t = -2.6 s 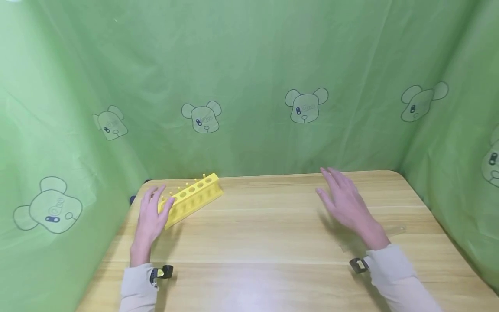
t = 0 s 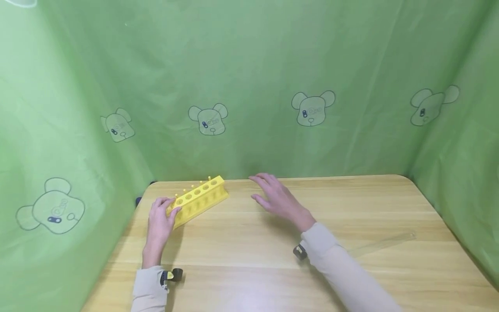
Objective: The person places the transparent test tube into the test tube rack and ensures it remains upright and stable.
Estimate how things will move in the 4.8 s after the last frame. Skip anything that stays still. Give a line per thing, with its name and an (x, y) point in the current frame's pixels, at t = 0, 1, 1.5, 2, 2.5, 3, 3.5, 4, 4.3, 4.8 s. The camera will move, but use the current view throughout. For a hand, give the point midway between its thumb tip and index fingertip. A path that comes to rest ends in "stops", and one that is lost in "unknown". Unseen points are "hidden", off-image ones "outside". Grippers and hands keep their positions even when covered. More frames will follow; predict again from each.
right hand: (263, 186) (247, 188) (240, 187) (232, 186) (226, 187) (220, 188) stops

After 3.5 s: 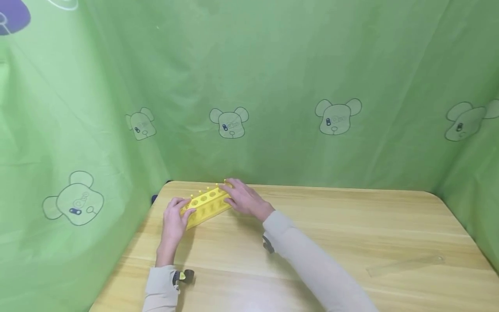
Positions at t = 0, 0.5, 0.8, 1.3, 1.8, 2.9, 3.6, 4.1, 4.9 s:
right hand: (234, 192) (233, 191) (233, 191) (233, 190) (233, 190) (235, 192) (238, 193) (241, 194) (244, 196)

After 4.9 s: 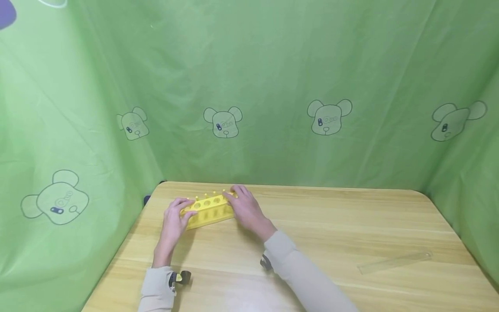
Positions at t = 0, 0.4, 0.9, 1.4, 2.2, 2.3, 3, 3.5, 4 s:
yellow test tube rack: (211, 210) (212, 210) (214, 211) (217, 212) (224, 213) (225, 213) (231, 212) (237, 212) (243, 212)
left hand: (209, 205) (210, 206) (213, 207) (215, 207) (222, 207) (223, 208) (229, 207) (235, 207) (240, 207)
right hand: (238, 196) (240, 198) (242, 199) (245, 200) (253, 202) (254, 202) (261, 202) (266, 203) (272, 203)

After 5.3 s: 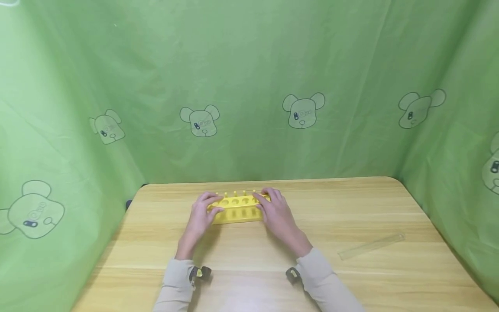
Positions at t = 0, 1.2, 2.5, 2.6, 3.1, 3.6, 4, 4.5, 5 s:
yellow test tube rack: (238, 208) (251, 208) (256, 208) (257, 208) (258, 208) (262, 207) stops
left hand: (236, 202) (248, 201) (253, 202) stops
right hand: (267, 198) (279, 199) (286, 200) (287, 200) (295, 197) (299, 198) (315, 204) (335, 216) (347, 227)

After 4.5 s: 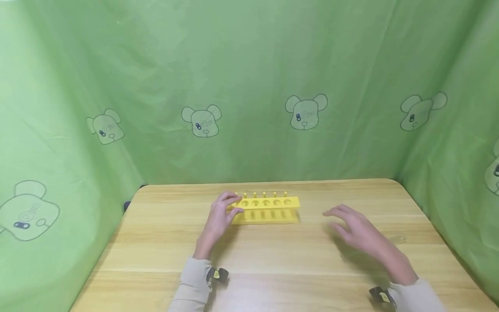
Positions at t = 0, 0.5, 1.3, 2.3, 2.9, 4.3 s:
transparent test tube: (375, 248) (375, 248) (375, 248) (373, 247) (369, 245) (362, 223)
right hand: (338, 218) (349, 229) (360, 247) (365, 251) (363, 248) (358, 211)

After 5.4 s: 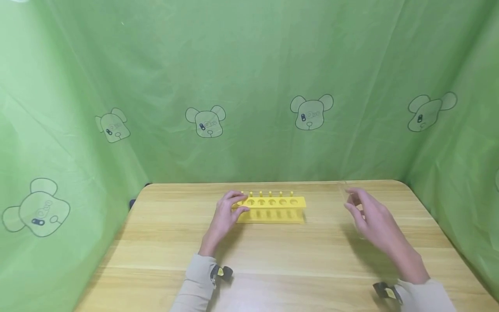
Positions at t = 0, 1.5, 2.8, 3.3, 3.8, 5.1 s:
transparent test tube: (357, 205) (339, 180) (332, 177) (325, 177) (320, 176) (310, 176)
right hand: (357, 197) (350, 169) (342, 167) (335, 167) (332, 166) (323, 167)

